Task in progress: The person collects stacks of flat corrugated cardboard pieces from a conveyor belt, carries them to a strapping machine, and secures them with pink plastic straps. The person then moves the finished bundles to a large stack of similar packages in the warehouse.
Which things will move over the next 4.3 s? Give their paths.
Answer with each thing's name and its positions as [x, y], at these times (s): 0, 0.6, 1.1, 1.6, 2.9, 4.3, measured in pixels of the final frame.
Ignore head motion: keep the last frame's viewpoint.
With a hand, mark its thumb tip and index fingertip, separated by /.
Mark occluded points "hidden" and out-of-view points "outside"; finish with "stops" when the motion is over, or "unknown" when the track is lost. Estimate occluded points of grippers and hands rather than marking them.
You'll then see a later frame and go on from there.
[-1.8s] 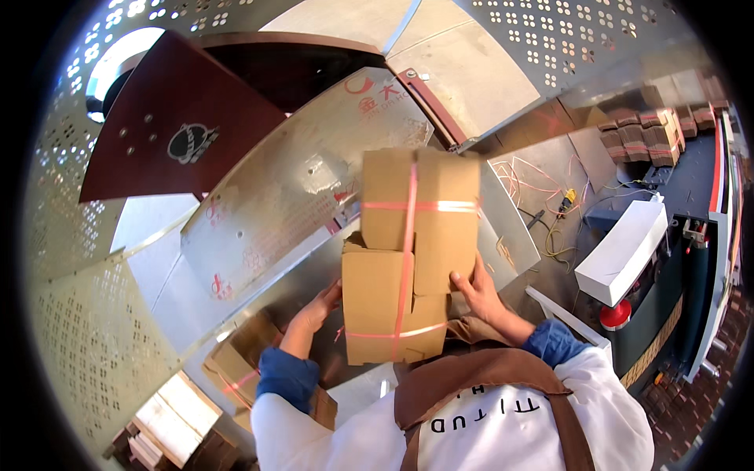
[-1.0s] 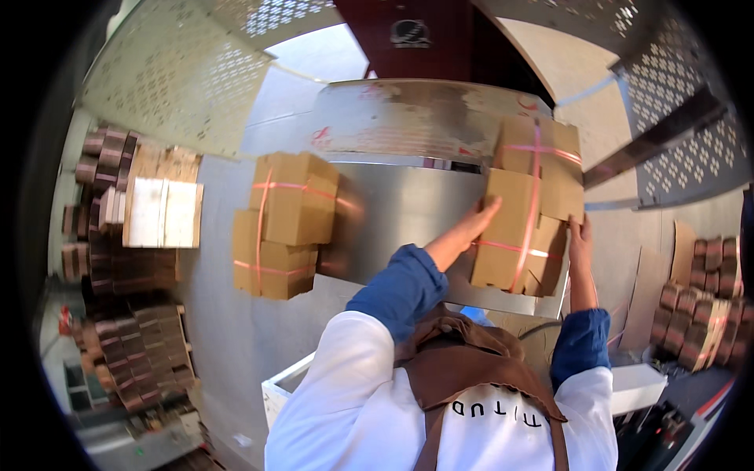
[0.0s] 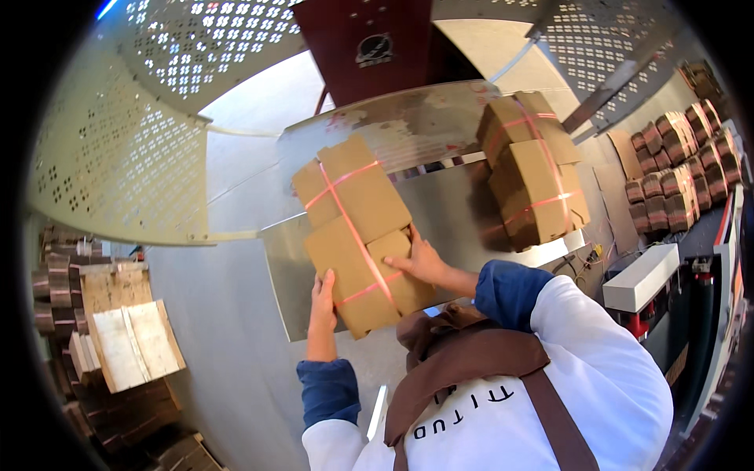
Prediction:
pink-strapped cardboard bundle: [534, 168] [533, 168] [528, 174] [526, 170] [523, 172] [463, 161]
pink-strapped cardboard bundle: [358, 233] [425, 192] [439, 198] [441, 198] [429, 203] [476, 255]
left hand: [330, 272]/[331, 264] [418, 204]/[411, 207] [418, 167]/[419, 169] [418, 164]/[414, 167] [412, 169]/[407, 172] [499, 298]/[491, 291]
right hand: [388, 261]/[411, 220] [564, 165]/[568, 153] [557, 152]/[547, 164] [555, 148]/[548, 155] [552, 149]/[547, 156] [451, 119]/[451, 107]

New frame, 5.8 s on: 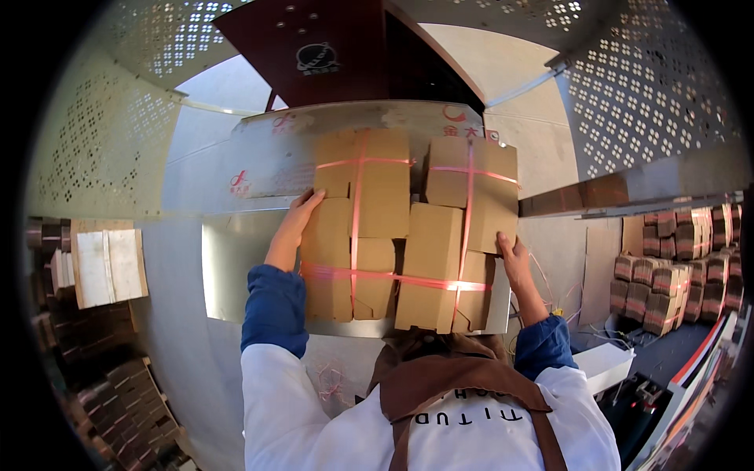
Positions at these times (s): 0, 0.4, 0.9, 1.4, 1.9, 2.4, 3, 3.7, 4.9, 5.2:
pink-strapped cardboard bundle: [357, 224] [355, 223] [353, 223] [356, 224] [357, 221] [351, 223] [343, 218] [324, 245] hidden hidden
pink-strapped cardboard bundle: [459, 233] [457, 232] [456, 233] [457, 235] [458, 235] [450, 235] [448, 232] [420, 266] hidden hidden
left hand: [322, 191]/[322, 190] [322, 192]/[324, 192] [322, 196]/[322, 194] [323, 195]/[322, 192] [324, 194]/[322, 191] [314, 194]/[313, 192] [288, 254]/[305, 259] unknown
right hand: [501, 234]/[501, 234] [501, 234]/[501, 234] [498, 238]/[500, 237] [498, 241]/[502, 240] [495, 237]/[502, 235] [511, 233]/[499, 233] [494, 239]/[486, 243] [471, 264]/[453, 262] unknown

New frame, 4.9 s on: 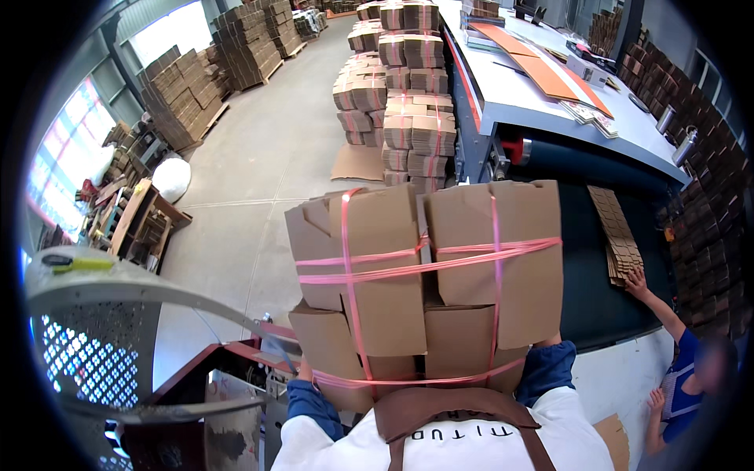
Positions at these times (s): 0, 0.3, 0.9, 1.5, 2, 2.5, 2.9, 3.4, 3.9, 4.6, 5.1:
pink-strapped cardboard bundle: hidden hidden hidden hidden hidden [276, 48] hidden hidden hidden [380, 23] [375, 33]
pink-strapped cardboard bundle: hidden hidden hidden hidden hidden [307, 42] hidden hidden hidden [376, 26] [435, 121]

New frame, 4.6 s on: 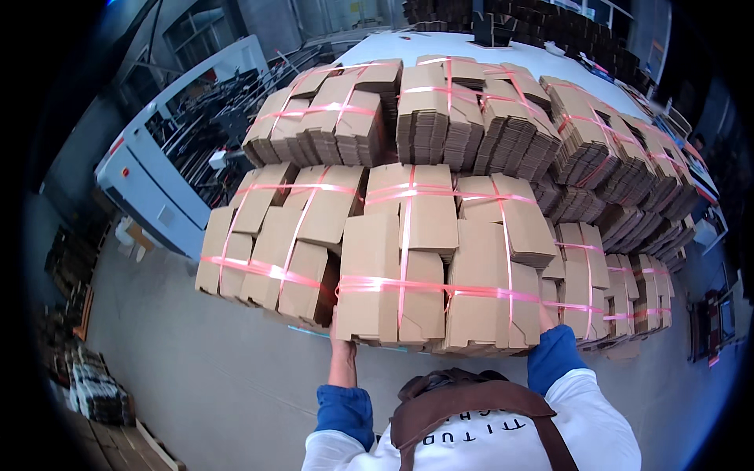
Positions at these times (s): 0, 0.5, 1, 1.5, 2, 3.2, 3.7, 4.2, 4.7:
pink-strapped cardboard bundle: [398, 253] [516, 275] [516, 275] [516, 275] [516, 275] hidden hidden hidden hidden
pink-strapped cardboard bundle: [500, 261] [474, 264] [474, 264] [474, 264] hidden hidden hidden hidden hidden
left hand: [338, 308]/[349, 303] [337, 349]/[341, 345] [509, 389]/[502, 396] [676, 207]/[677, 187] [660, 184]/[657, 166] [664, 301]/[659, 297] [707, 285]/[704, 283] [686, 278]/[685, 277] [710, 234]/[707, 235]

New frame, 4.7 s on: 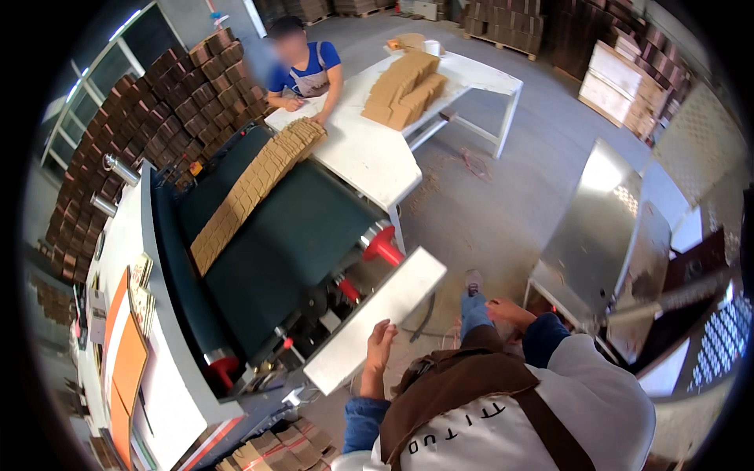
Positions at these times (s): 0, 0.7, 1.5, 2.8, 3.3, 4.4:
stack of unstrapped flat cardboard pieces: [404, 89] [404, 89] [394, 95] [427, 108] [548, 191] [587, 274]
left hand: [390, 327]/[388, 321] [376, 182]/[369, 189] [403, 117]/[385, 122] [450, 108]/[434, 133] [575, 193]/[565, 203] [602, 250]/[585, 248]
right hand: [484, 303]/[485, 309] [452, 91]/[456, 93] [419, 80]/[416, 83] [398, 114]/[398, 127] [522, 218]/[516, 235] [578, 312]/[567, 317]

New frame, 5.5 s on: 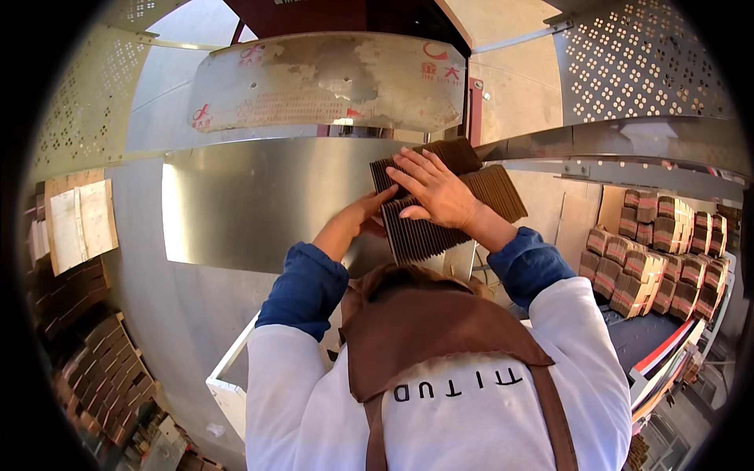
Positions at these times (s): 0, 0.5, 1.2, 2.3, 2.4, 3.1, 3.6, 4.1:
stack of unstrapped flat cardboard pieces: [445, 200] [443, 205] [413, 186] [438, 198] [433, 195] [417, 184] [422, 186] [422, 145]
left hand: [395, 184]/[400, 198] [392, 194]/[391, 206] [382, 221]/[360, 165] [396, 222]/[373, 176] [395, 223]/[371, 180] [387, 216]/[364, 175] [390, 218]/[366, 174] [385, 176]/[365, 134]
right hand: [405, 213]/[398, 166] [484, 184]/[479, 193] [470, 192]/[473, 182] [515, 221]/[524, 215] [496, 231]/[505, 223] [442, 235]/[460, 222] [446, 235]/[462, 227] [448, 195]/[463, 188]

